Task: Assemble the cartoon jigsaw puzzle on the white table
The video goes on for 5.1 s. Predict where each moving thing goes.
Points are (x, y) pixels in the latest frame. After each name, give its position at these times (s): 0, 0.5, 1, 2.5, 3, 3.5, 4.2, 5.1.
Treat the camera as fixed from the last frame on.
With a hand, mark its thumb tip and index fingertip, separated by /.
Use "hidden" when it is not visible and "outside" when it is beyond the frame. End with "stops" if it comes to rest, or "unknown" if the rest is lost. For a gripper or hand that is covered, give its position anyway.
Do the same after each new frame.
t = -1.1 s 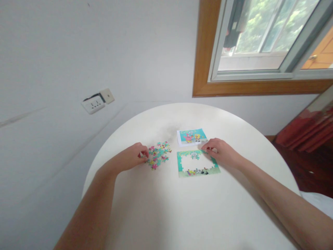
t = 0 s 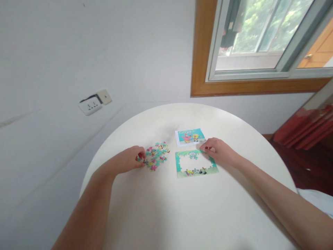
teal and pink patterned jigsaw piece: hidden hidden hidden (149, 155) (171, 150) (194, 156) (194, 157) (194, 159)
left hand: (142, 164)/(143, 161) (142, 164)/(144, 161) (144, 162)/(146, 160) (142, 161)/(143, 163) (168, 153)/(166, 154) (190, 157)/(189, 160) (186, 162)/(195, 157) (186, 161)/(193, 158)
right hand: (207, 150)/(201, 151) (207, 150)/(201, 151) (207, 150)/(201, 151) (152, 160)/(149, 158) (174, 145)/(176, 150) (194, 152)/(197, 157) (197, 155)/(196, 157) (200, 160)/(197, 156)

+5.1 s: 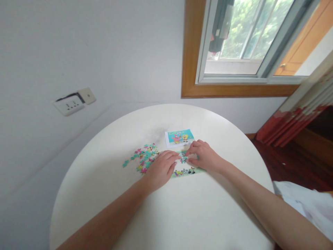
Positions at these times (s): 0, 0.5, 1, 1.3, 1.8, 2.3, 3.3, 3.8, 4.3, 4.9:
teal and pink patterned jigsaw piece: (184, 160) (183, 160) (183, 160) (183, 161) (182, 161) (187, 162) (184, 167) stops
left hand: (175, 163)/(182, 159) (175, 163)/(183, 160) (175, 163)/(182, 159) (175, 162)/(182, 159) (175, 163)/(182, 160) (180, 168)/(182, 159) (182, 172)/(182, 159) (182, 172)/(181, 159) (181, 172)/(182, 160) (180, 169)/(182, 160)
right hand: (189, 161)/(186, 156) (187, 162)/(184, 159) (188, 162)/(182, 157) (187, 163)/(184, 160) (186, 163)/(186, 165) (188, 163)/(186, 165) (187, 164)/(184, 164) (188, 166)/(185, 167) (186, 166)/(182, 168) (195, 154)/(189, 156)

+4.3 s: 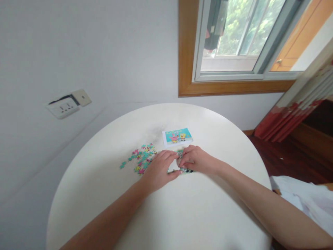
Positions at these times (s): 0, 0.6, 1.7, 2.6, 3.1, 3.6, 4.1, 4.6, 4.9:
left hand: (179, 171)/(180, 159) (178, 168)/(180, 159) (155, 163)/(158, 162) (145, 153)/(146, 153) (135, 159)/(138, 155) (135, 170)/(138, 165) (134, 171)/(135, 169) (130, 158)/(135, 157) (137, 157)/(136, 156)
right hand: (183, 165)/(180, 168) (192, 153)/(187, 156) (207, 162)/(206, 163) (208, 160)/(205, 162) (208, 158)/(206, 160) (206, 157)/(206, 160) stops

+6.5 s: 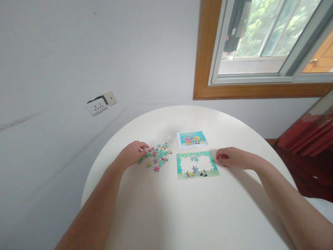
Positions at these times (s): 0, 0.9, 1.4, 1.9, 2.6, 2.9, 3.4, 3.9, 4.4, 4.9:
left hand: (145, 151)/(148, 149) (151, 150)/(153, 150) (146, 166)/(149, 164) (163, 159)/(165, 158) (164, 159)/(165, 159) (157, 153)/(161, 152) (152, 149)/(156, 147) (151, 150)/(157, 147) (146, 147)/(153, 146) (147, 147)/(153, 146)
right hand: (218, 162)/(222, 165) (217, 162)/(221, 164) (218, 161)/(222, 165) (217, 162)/(221, 165) (218, 161)/(221, 164) (218, 162)/(221, 165) (200, 147)/(198, 151) (173, 146)/(167, 147) (161, 148)/(158, 147) (163, 147)/(159, 148)

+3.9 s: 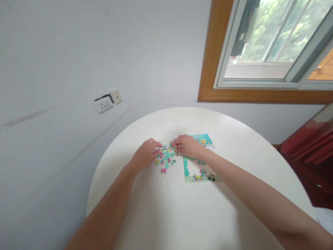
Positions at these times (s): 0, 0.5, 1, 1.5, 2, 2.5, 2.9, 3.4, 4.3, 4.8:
small teal jigsaw piece: hidden (165, 147) (165, 147) (173, 140) (169, 142) hidden hidden hidden hidden hidden
left hand: (157, 151)/(162, 148) (152, 148)/(158, 147) (153, 148)/(158, 146) (155, 148)/(159, 147) (153, 151)/(158, 148) (157, 153)/(158, 152) (161, 156)/(161, 154) (162, 156)/(162, 154) (148, 150)/(153, 147) (148, 156)/(150, 156)
right hand: (179, 148)/(173, 148) (167, 149)/(163, 148) (169, 148)/(165, 149) (176, 143)/(173, 144) (172, 142)/(169, 141) (171, 157)/(166, 157) (173, 155)/(168, 154) (173, 156)/(170, 158) (177, 144)/(174, 146) (172, 153)/(168, 152)

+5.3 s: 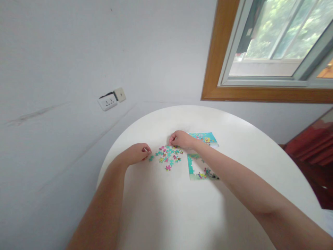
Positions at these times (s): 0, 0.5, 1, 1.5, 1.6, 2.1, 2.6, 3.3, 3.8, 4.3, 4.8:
left hand: (149, 154)/(150, 156) (154, 155)/(152, 156) (154, 155)/(157, 153) (154, 155)/(157, 154) (154, 154)/(157, 153) (162, 151)/(166, 150) (164, 151)/(167, 149) (163, 150)/(171, 148) (156, 148)/(161, 145) (163, 149)/(165, 147) (162, 149)/(163, 150)
right hand: (173, 144)/(171, 145) (175, 140)/(173, 141) (184, 152)/(182, 149) (183, 151)/(180, 149) (183, 151)/(179, 150) (184, 151)/(181, 153) (192, 143)/(187, 146) (185, 151)/(180, 151) stops

